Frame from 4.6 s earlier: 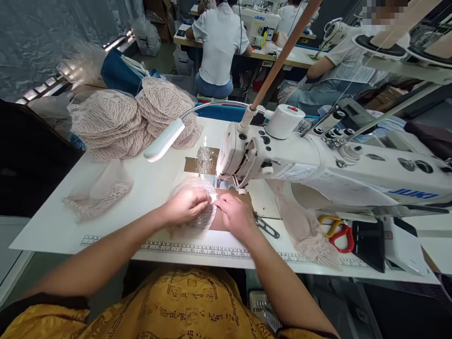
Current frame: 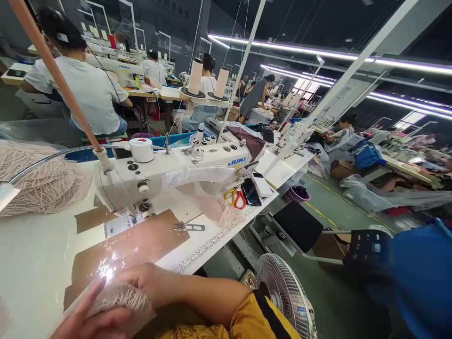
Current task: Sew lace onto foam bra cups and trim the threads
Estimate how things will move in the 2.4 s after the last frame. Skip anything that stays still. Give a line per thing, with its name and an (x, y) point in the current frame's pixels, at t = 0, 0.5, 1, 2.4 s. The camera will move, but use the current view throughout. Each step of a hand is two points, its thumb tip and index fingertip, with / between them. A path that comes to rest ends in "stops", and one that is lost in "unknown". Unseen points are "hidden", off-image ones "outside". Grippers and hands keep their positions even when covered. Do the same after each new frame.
pink lace and mesh cup piece: (117, 306) (120, 309) (118, 298) (112, 294)
right hand: (104, 334)/(119, 301) (126, 295)/(135, 282) (127, 267)/(145, 255) (130, 272)/(141, 274)

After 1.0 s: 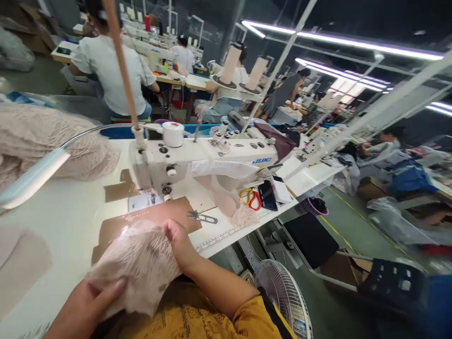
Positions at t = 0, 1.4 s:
left hand: (134, 266)/(137, 254) (119, 270)/(122, 259)
right hand: (149, 241)/(164, 234) (151, 247)/(159, 250)

